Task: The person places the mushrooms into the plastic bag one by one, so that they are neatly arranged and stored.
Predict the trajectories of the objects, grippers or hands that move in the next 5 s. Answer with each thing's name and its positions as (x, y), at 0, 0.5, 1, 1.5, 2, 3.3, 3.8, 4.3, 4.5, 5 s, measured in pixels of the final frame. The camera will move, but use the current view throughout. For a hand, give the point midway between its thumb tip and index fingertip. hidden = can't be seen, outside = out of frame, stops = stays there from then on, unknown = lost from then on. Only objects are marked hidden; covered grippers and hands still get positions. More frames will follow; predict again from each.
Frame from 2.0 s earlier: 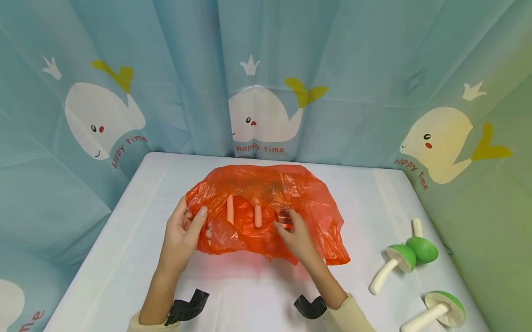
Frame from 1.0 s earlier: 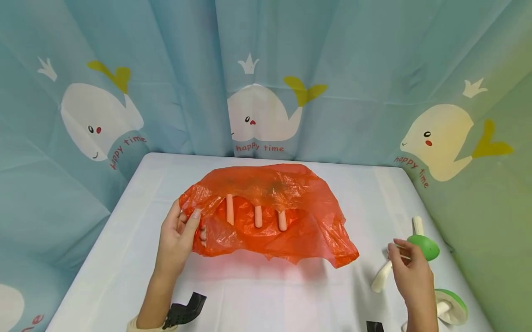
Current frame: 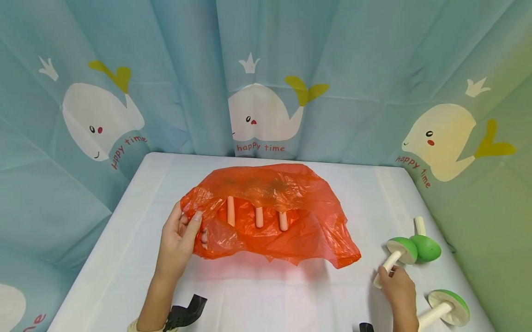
green-capped toy mushroom: (396, 256) (418, 227) (343, 234) (280, 234) (254, 231) (246, 207) (246, 209) (246, 214) stops
right hand: (387, 269) (394, 239) (328, 240) (280, 245) (268, 241) (247, 229) (248, 230) (257, 228) (259, 230) (317, 223)

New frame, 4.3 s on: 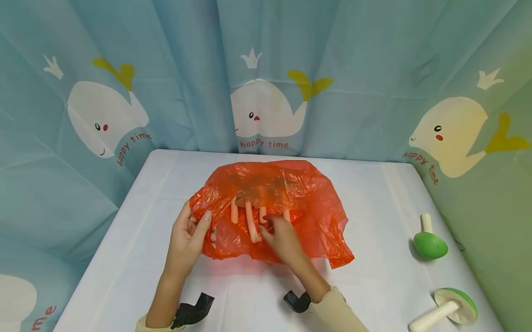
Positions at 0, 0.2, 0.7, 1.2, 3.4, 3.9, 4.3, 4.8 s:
green-capped toy mushroom: (446, 310) (446, 310) (446, 310) (446, 310) hidden (438, 301) (433, 282) (424, 252)
right hand: (260, 225) (261, 227) (319, 220) (382, 220) unknown

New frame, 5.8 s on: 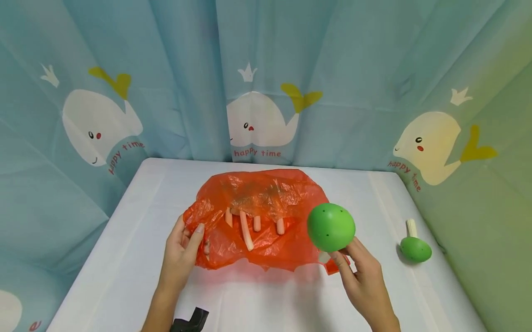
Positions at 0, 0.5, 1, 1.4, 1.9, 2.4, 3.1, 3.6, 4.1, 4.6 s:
green-capped toy mushroom: (330, 234) (297, 239) (292, 236) (274, 236) (267, 230) (265, 223) stops
right hand: (330, 249) (302, 249) (297, 248) (283, 244) (277, 240) (268, 236) (269, 230) (273, 236) (329, 238) (410, 227)

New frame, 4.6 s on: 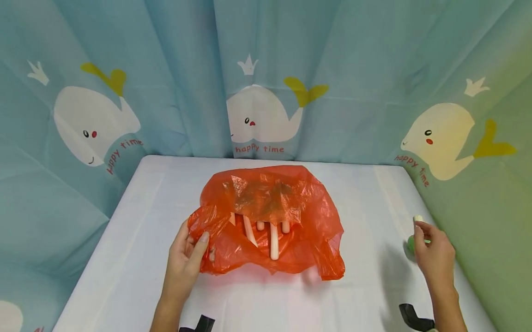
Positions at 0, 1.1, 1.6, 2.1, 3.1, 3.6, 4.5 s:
green-capped toy mushroom: (416, 240) (416, 240) (413, 235) (411, 231) (371, 182) (295, 223) (241, 225)
left hand: (206, 224) (206, 224) (209, 223) (211, 223) (215, 228) (214, 231) (218, 232)

